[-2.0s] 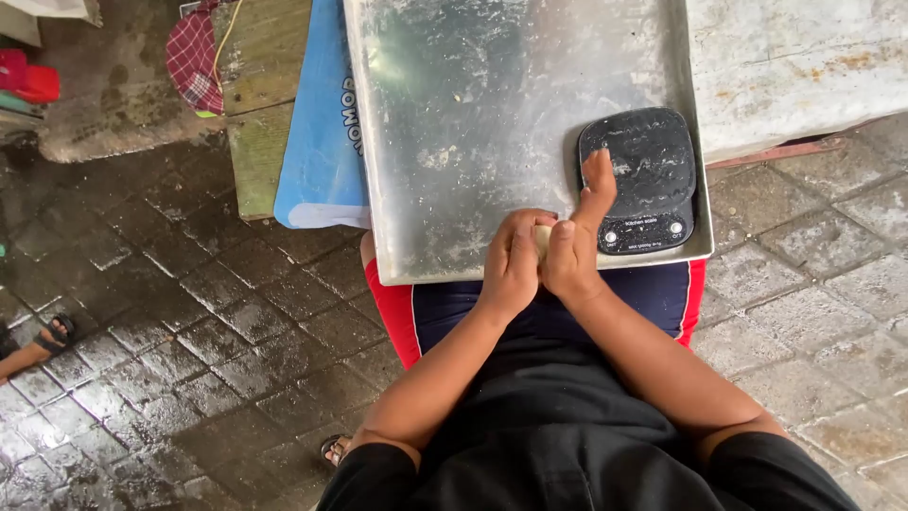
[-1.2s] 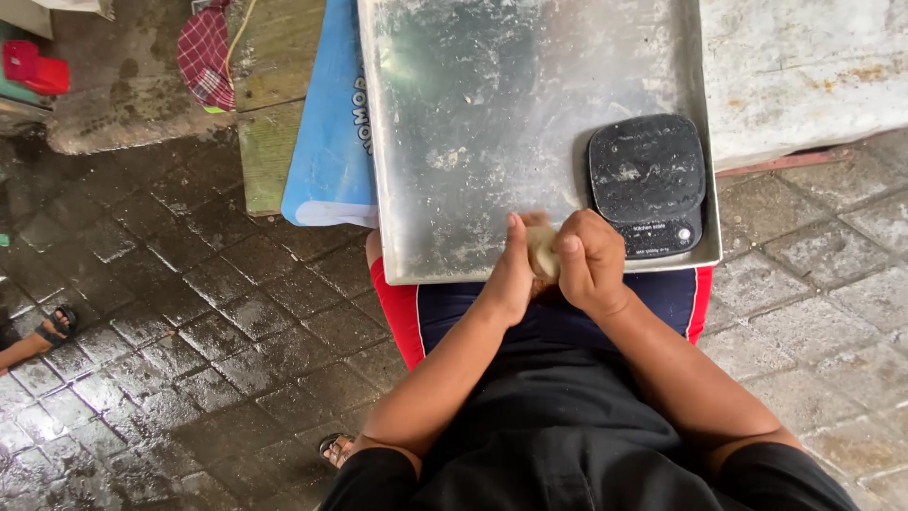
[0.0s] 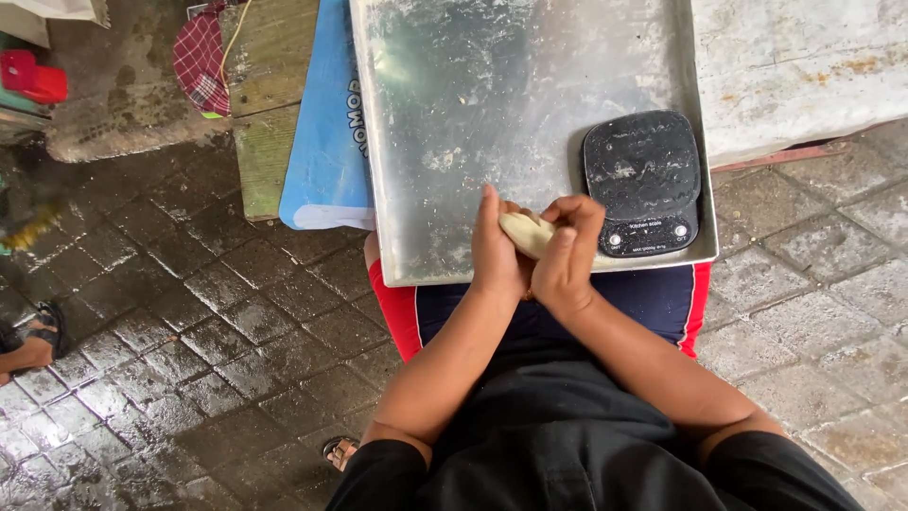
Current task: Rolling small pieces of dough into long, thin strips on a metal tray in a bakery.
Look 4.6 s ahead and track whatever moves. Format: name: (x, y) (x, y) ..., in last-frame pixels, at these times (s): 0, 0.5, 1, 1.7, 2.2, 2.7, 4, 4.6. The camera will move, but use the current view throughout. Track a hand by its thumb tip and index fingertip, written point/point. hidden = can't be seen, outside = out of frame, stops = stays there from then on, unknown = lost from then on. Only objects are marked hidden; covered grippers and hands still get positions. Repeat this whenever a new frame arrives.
ball of pale dough: (528, 234) (530, 257) (526, 240) (538, 249) (519, 215) (512, 235) (532, 236) (542, 243)
left hand: (486, 187)/(514, 217) (496, 188)/(489, 180) (490, 195)/(507, 219) (500, 214)/(523, 200) (467, 187)/(505, 201) (454, 194)/(494, 214) (486, 192)/(515, 216) (500, 190)/(504, 162)
right hand: (574, 234)/(561, 205) (573, 253)/(548, 190) (618, 215)/(581, 158) (587, 203)/(559, 216) (564, 224)/(543, 193) (577, 229)/(550, 186) (600, 242)/(576, 163) (592, 214)/(554, 193)

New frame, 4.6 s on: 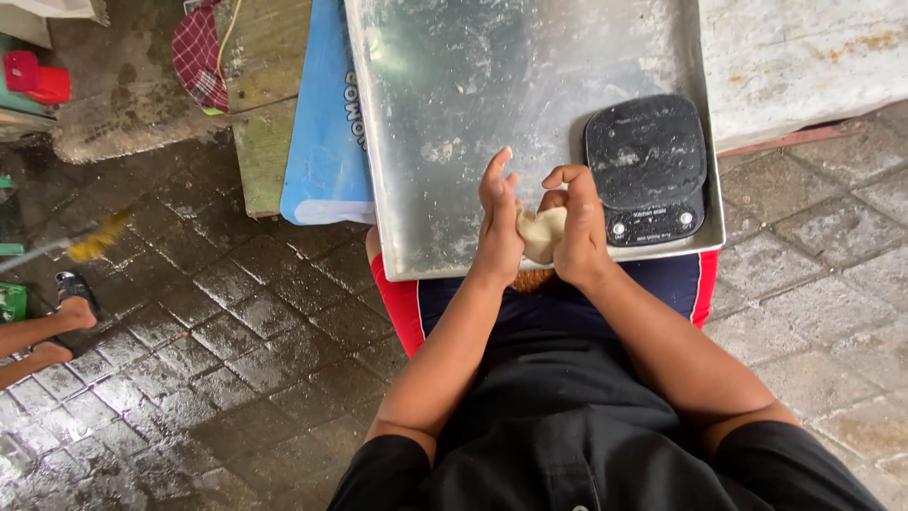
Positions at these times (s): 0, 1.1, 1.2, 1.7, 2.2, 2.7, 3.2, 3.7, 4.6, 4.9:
ball of pale dough: (542, 234) (525, 221) (533, 221) (534, 238) (541, 236) (541, 224) (527, 246) (531, 229) (521, 210) (525, 219)
left hand: (498, 181)/(502, 151) (472, 174)/(492, 197) (480, 179)/(511, 204) (499, 189)/(472, 169) (568, 226)/(569, 205) (510, 190)/(533, 209) (483, 218)/(451, 154) (504, 200)/(534, 231) (514, 194)/(521, 178) (542, 239)/(535, 198)
right hand: (592, 203)/(554, 183) (574, 223)/(555, 178) (598, 208)/(570, 177) (576, 229)/(545, 162) (620, 176)/(606, 134) (586, 211)/(564, 196) (562, 217)/(531, 163) (588, 189)/(579, 138) (536, 214)/(531, 183) (546, 229)/(548, 224)

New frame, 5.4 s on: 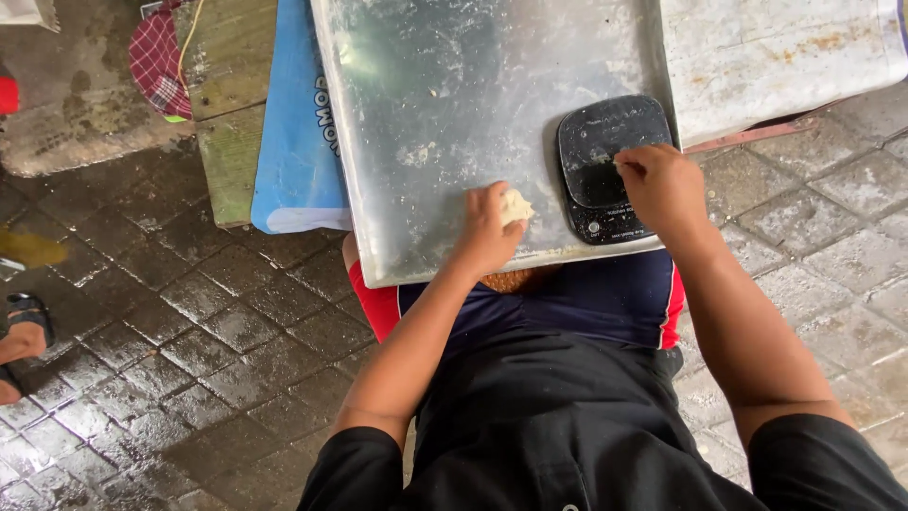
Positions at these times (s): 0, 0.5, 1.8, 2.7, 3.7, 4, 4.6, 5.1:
left hand: (520, 227)/(507, 187) (526, 219)/(519, 195) (540, 231)/(538, 223) (493, 241)/(493, 238) (494, 222)/(496, 216) (495, 231)/(483, 223) (435, 198)/(506, 161) (500, 236)/(518, 157)
right hand: (625, 163)/(620, 158) (600, 177)/(598, 172) (549, 242)/(550, 233) (628, 186)/(630, 178) (619, 175)/(615, 168) (583, 200)/(582, 195) (485, 251)/(492, 244) (585, 199)/(598, 102)

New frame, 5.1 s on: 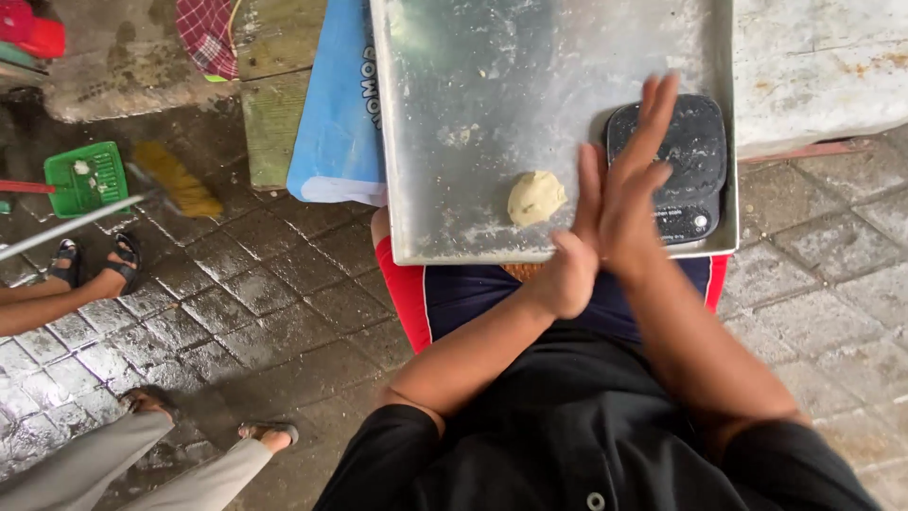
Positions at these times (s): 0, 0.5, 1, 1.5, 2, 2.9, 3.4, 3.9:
small thin piece of dough: hidden hidden hidden (467, 239) (357, 312) (359, 277) (447, 198) (414, 186)
left hand: (547, 234)/(571, 159) (554, 211)/(585, 161) (486, 183)/(584, 161) (402, 208)/(487, 169) (292, 307)/(352, 252) (294, 263)/(358, 217) (383, 168)/(462, 129) (351, 186)/(409, 119)
right hand: (639, 206)/(661, 112) (592, 178)/(657, 122) (633, 135)/(661, 83) (525, 110)/(523, 90) (421, 145)/(420, 119) unknown

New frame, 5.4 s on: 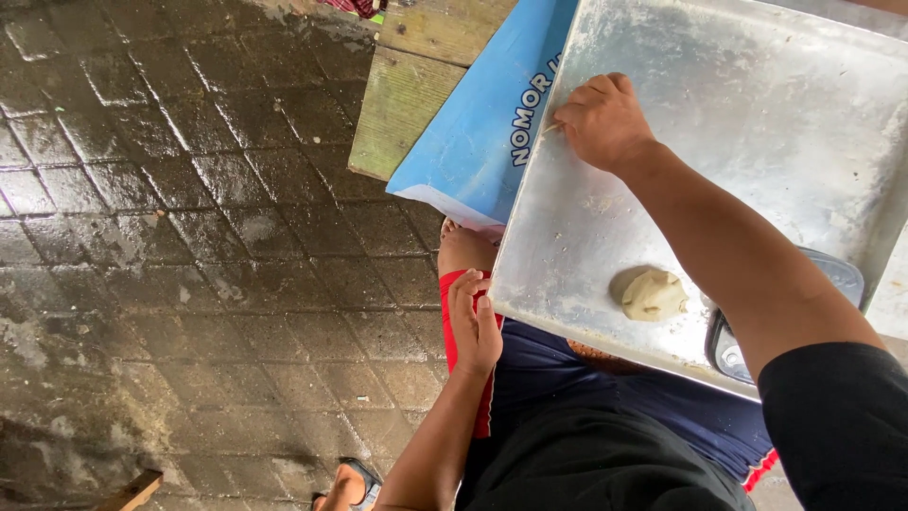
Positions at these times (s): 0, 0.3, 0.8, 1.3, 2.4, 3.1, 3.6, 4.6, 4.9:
small thin piece of dough: (552, 128) (552, 128) (561, 123) (562, 123) (552, 129) (545, 209) (539, 270) (553, 274) (557, 276)
left hand: (481, 299)/(488, 282) (481, 297)/(489, 281) (482, 292)/(489, 280) (485, 289)/(488, 277) (481, 284)/(484, 272) (453, 299)/(456, 289) (464, 297)/(463, 281) (519, 327)/(491, 300) (531, 328)/(523, 314)
right hand: (569, 116)/(558, 123) (568, 113)/(560, 122) (624, 100)/(612, 112) (578, 123)/(570, 115) (565, 117)/(561, 124) (522, 269)/(532, 273) (547, 269)/(546, 268) (535, 278)/(539, 274) (568, 278)/(568, 277)

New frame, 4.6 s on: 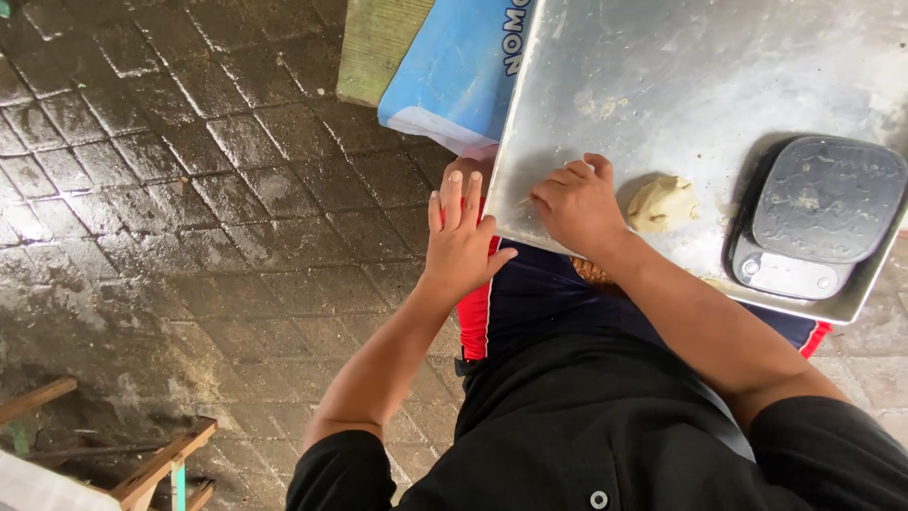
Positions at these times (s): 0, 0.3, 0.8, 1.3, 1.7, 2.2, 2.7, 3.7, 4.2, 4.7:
small thin piece of dough: (550, 191) (554, 191) hidden hidden hidden hidden hidden hidden (498, 214) (496, 215)
left hand: (517, 247)/(488, 221) (528, 247)/(521, 234) (477, 229)/(474, 218) (477, 235)/(477, 223) (479, 236)/(478, 225) (487, 237)/(486, 221) (486, 240)/(488, 225) (482, 239)/(476, 216) (507, 256)/(491, 224) (507, 254)/(492, 220)
right hand: (535, 199)/(538, 195) (566, 194)/(566, 192) (501, 202)/(513, 212) (497, 208)/(511, 216) (510, 208)/(523, 217) (506, 206)/(518, 215) (499, 205)/(509, 215) (502, 204)/(507, 212) (512, 206)/(518, 215) (505, 204)/(517, 209)

